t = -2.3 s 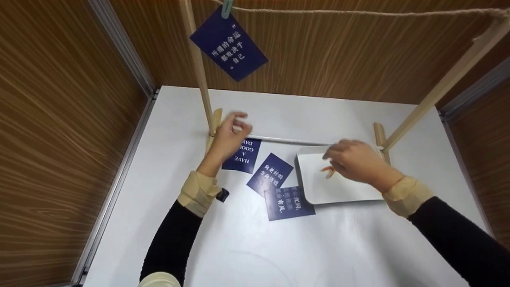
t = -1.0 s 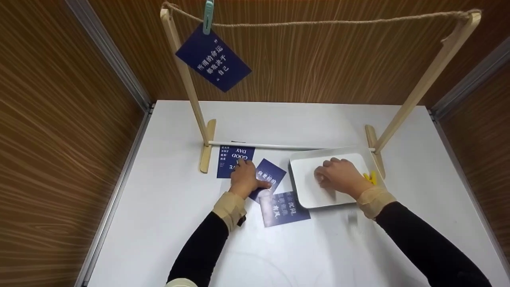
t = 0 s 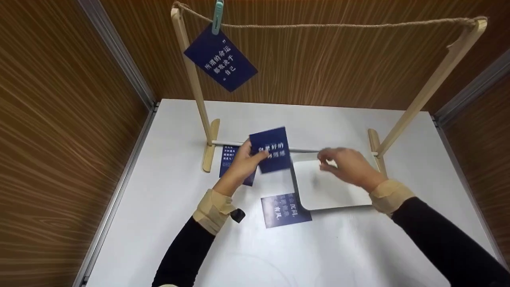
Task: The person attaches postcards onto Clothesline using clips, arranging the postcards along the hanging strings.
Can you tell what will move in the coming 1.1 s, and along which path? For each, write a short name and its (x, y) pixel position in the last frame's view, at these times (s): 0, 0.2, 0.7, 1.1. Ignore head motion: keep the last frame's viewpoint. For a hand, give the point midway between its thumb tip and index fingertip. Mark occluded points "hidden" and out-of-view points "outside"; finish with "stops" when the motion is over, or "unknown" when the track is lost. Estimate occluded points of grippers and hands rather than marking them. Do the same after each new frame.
navy postcard reading 向更好的方向迈进: (270, 150) (276, 127) (275, 77) (272, 69)
orange clip: (323, 166) (321, 129) (302, 30) (273, 18)
left hand: (269, 143) (271, 128) (269, 78) (264, 69)
right hand: (323, 159) (322, 127) (303, 27) outside

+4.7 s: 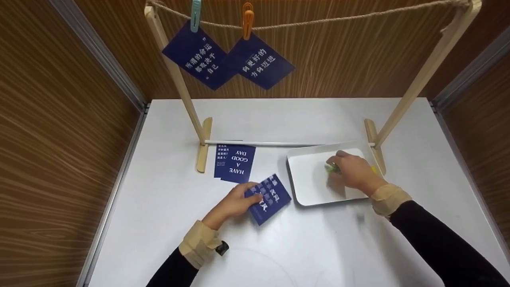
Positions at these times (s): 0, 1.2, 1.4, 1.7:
navy postcard reading 生活沉闷…有风: (267, 199) (284, 103) (289, 85) (293, 70)
green clip: (331, 167) (329, 98) (322, 50) (305, 13)
left hand: (266, 189) (283, 108) (287, 90) (294, 78)
right hand: (333, 166) (328, 94) (323, 45) (313, 7)

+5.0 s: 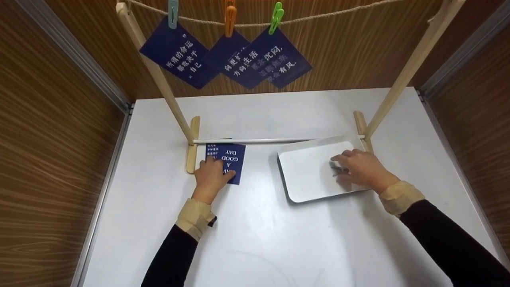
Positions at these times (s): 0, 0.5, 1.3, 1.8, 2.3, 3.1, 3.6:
navy HAVE A GOOD DAY postcard: (228, 163) (228, 169) (226, 168) (238, 160) (266, 148) (308, 81) (312, 64)
gray clip: (339, 169) (337, 169) (336, 171) (336, 171) (327, 158) (338, 10) (319, 7)
left hand: (233, 168) (233, 170) (226, 164) (235, 153) (263, 138) (299, 80) (305, 67)
right hand: (339, 167) (336, 170) (336, 171) (336, 170) (332, 154) (345, 2) outside

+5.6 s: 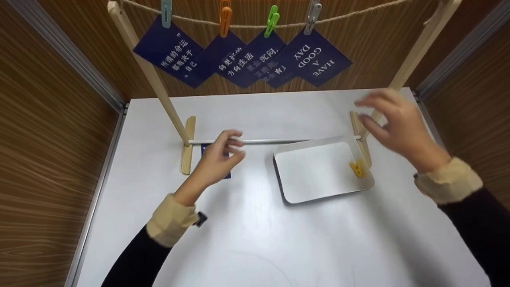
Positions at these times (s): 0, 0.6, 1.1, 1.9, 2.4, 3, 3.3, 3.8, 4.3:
navy postcard with small text: (214, 160) (216, 160) (220, 176) (224, 182) (225, 183) (238, 172) (273, 143) (338, 85) (358, 60)
yellow clip: (357, 168) (357, 168) (350, 172) (345, 176) (341, 179) (343, 177) (351, 154) (393, 36) outside

